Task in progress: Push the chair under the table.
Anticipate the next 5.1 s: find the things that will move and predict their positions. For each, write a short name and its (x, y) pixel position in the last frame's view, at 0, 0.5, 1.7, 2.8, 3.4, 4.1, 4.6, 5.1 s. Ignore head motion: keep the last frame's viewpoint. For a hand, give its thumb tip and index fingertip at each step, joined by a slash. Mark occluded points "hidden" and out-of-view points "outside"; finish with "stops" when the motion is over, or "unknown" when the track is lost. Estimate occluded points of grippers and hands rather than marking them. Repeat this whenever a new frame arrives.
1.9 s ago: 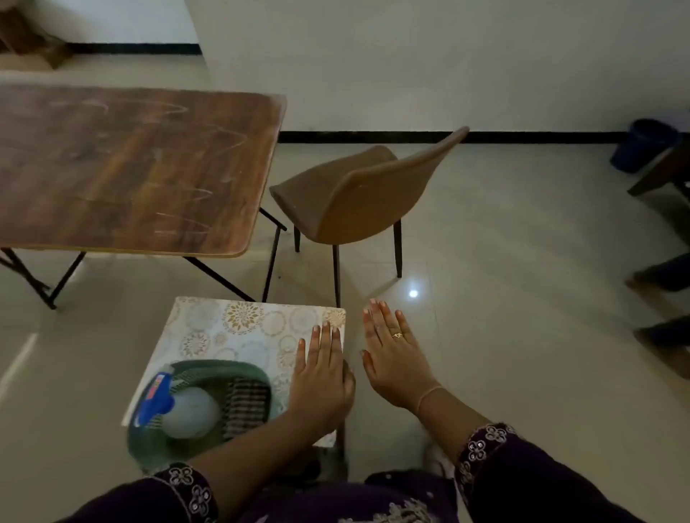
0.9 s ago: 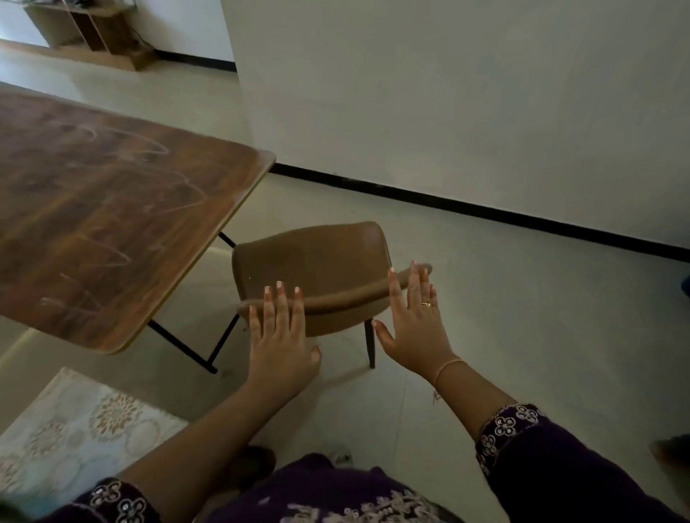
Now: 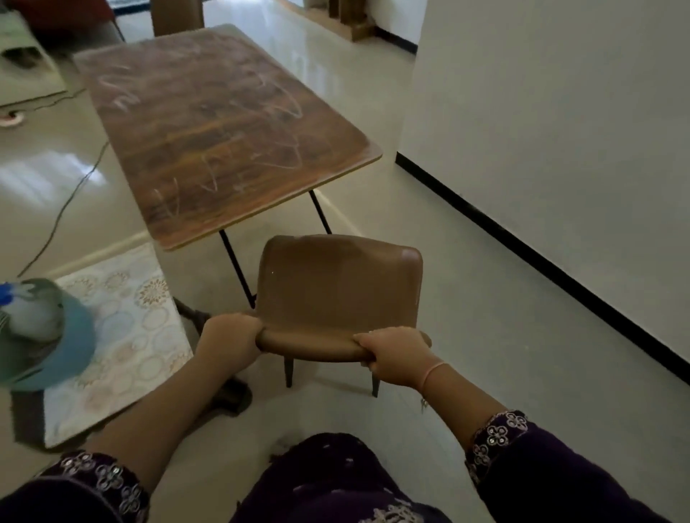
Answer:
brown chair with black legs: (340, 302) (350, 327) (350, 331) (324, 283) (310, 269) (302, 271) (285, 294) (285, 294)
left hand: (266, 337)/(263, 337) (361, 411)/(347, 398) (380, 429)/(378, 400) (358, 317)/(357, 310) (326, 285)/(324, 276) (410, 247)/(396, 241) (453, 182)/(428, 169) (413, 130)/(392, 116)
right hand: (362, 354)/(357, 343) (476, 373)/(436, 350) (495, 363)/(477, 367) (421, 282)/(416, 274) (388, 252)/(391, 248) (414, 235)/(407, 229) (452, 180)/(437, 166) (418, 128)/(406, 115)

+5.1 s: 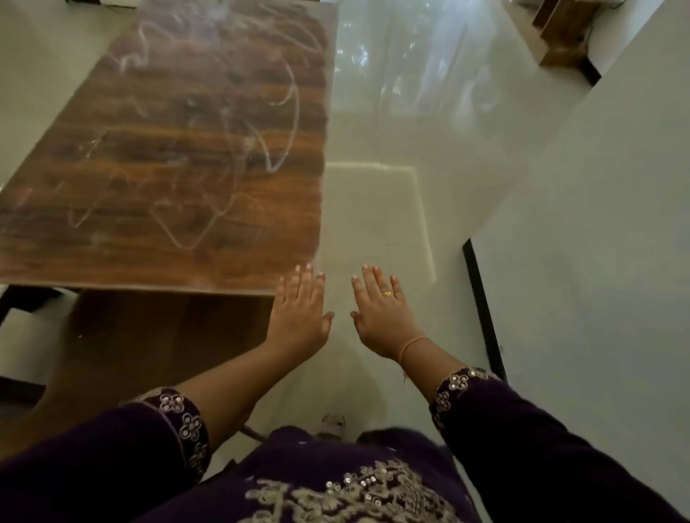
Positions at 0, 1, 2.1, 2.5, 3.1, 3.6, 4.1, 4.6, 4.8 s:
left hand: (334, 309)/(319, 266) (384, 112)/(363, 92) outside outside outside outside outside outside outside
right hand: (352, 308)/(356, 271) (396, 103)/(391, 86) outside outside outside outside outside outside outside

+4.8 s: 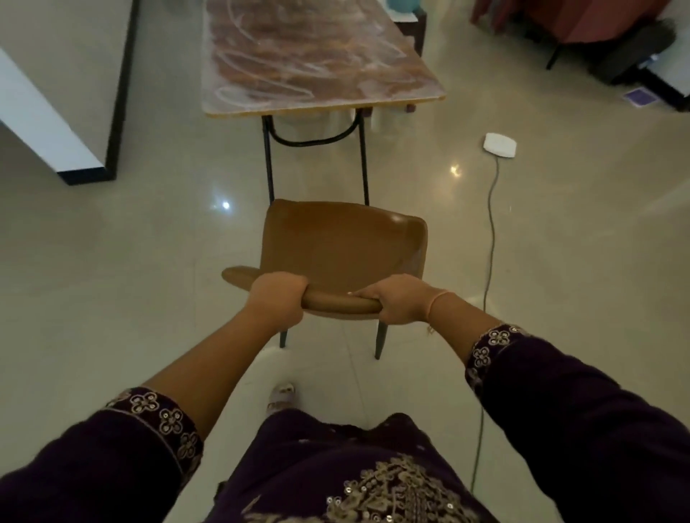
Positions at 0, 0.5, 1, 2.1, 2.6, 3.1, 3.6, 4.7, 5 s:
brown chair with black legs: (340, 262) (341, 273) (342, 272) (361, 280) (363, 279) (359, 266) (346, 229) (337, 205) (332, 205)
left hand: (296, 296)/(302, 291) (319, 332)/(323, 312) (312, 326)/(328, 306) (362, 345)/(374, 314) (379, 332)/(390, 307) (374, 305)/(385, 282) (353, 239)/(363, 222) (359, 205)/(355, 190) (402, 194)/(389, 185)
right hand: (378, 308)/(347, 294) (395, 324)/(380, 306) (392, 323)/(376, 302) (456, 334)/(435, 319) (454, 314)/(446, 308) (441, 291)/(436, 284) (414, 233)/(405, 228) (402, 199)/(390, 188) (409, 198)/(395, 187)

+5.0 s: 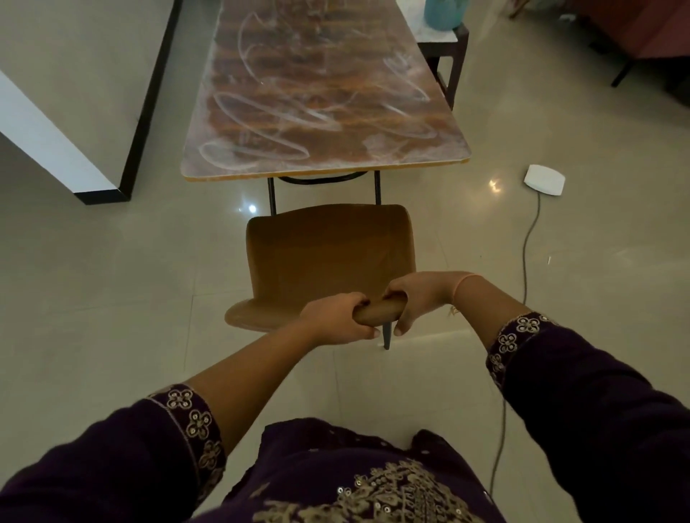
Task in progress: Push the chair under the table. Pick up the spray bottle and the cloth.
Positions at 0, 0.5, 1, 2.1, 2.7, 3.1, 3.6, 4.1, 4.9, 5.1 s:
brown chair with black legs: (327, 272) (308, 284) (300, 302) (300, 302) hidden hidden hidden hidden hidden hidden
left hand: (382, 329)/(372, 303) (439, 263)/(408, 265) (496, 207)/(466, 185) (484, 59)/(461, 47) (452, 19)/(433, 8) outside outside outside outside outside
right hand: (393, 331)/(381, 301) (464, 248)/(454, 237) (499, 193)/(485, 175) (493, 47)/(477, 44) (469, 6)/(455, 6) outside outside outside outside outside

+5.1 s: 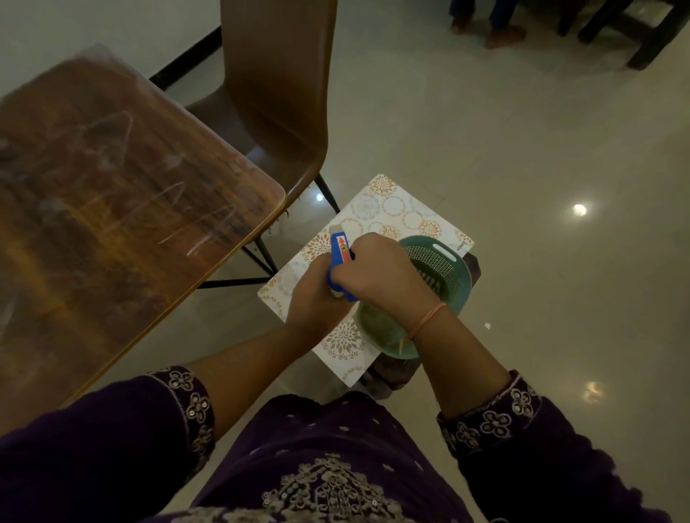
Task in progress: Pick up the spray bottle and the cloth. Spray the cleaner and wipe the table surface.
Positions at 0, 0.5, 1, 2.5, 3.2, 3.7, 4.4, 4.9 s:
white spray bottle with blue nozzle: (339, 278) (282, 312) (272, 344) (50, 437) outside (22, 366) (70, 333) (80, 321)
checkered cloth: (429, 280) (429, 280) (410, 280) (274, 260) (195, 249) (205, 187) (226, 154) (246, 172)
left hand: (357, 281)/(343, 271) (300, 300)/(285, 271) (294, 329)/(288, 319) (58, 407)/(55, 410) outside (21, 308)/(26, 319) (98, 271)/(85, 291) (93, 260)/(104, 284)
right hand: (333, 268)/(349, 263) (361, 269)/(358, 281) (396, 319)/(384, 302) (242, 268)/(252, 225) (143, 249)/(135, 237) (145, 162)/(166, 154) (187, 119)/(183, 119) (209, 135)/(208, 138)

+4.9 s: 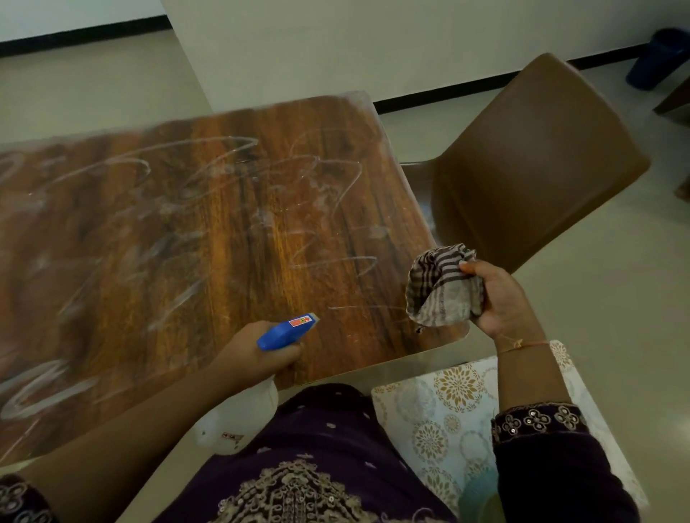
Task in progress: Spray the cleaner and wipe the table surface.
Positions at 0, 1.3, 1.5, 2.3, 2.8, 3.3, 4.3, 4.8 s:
white spray bottle with blue nozzle: (253, 386) (225, 359) (225, 358) (229, 357) (218, 354) (223, 355) (218, 358) (219, 367)
checkered cloth: (443, 286) (400, 307) (387, 301) (395, 284) (339, 308) (336, 317) (397, 269) (412, 262)
left hand: (304, 349)/(289, 358) (275, 328)/(272, 336) (274, 326)/(271, 335) (275, 322)/(276, 329) (261, 315)/(255, 327) (264, 316)/(257, 328) (261, 319)/(258, 328) (265, 328)/(263, 335)
right hand: (457, 267)/(447, 260) (409, 299)/(403, 289) (373, 327)/(369, 314) (411, 256)/(400, 250) (328, 351)/(325, 344) (327, 300)/(336, 298) (409, 247)/(405, 233) (401, 276)/(404, 252)

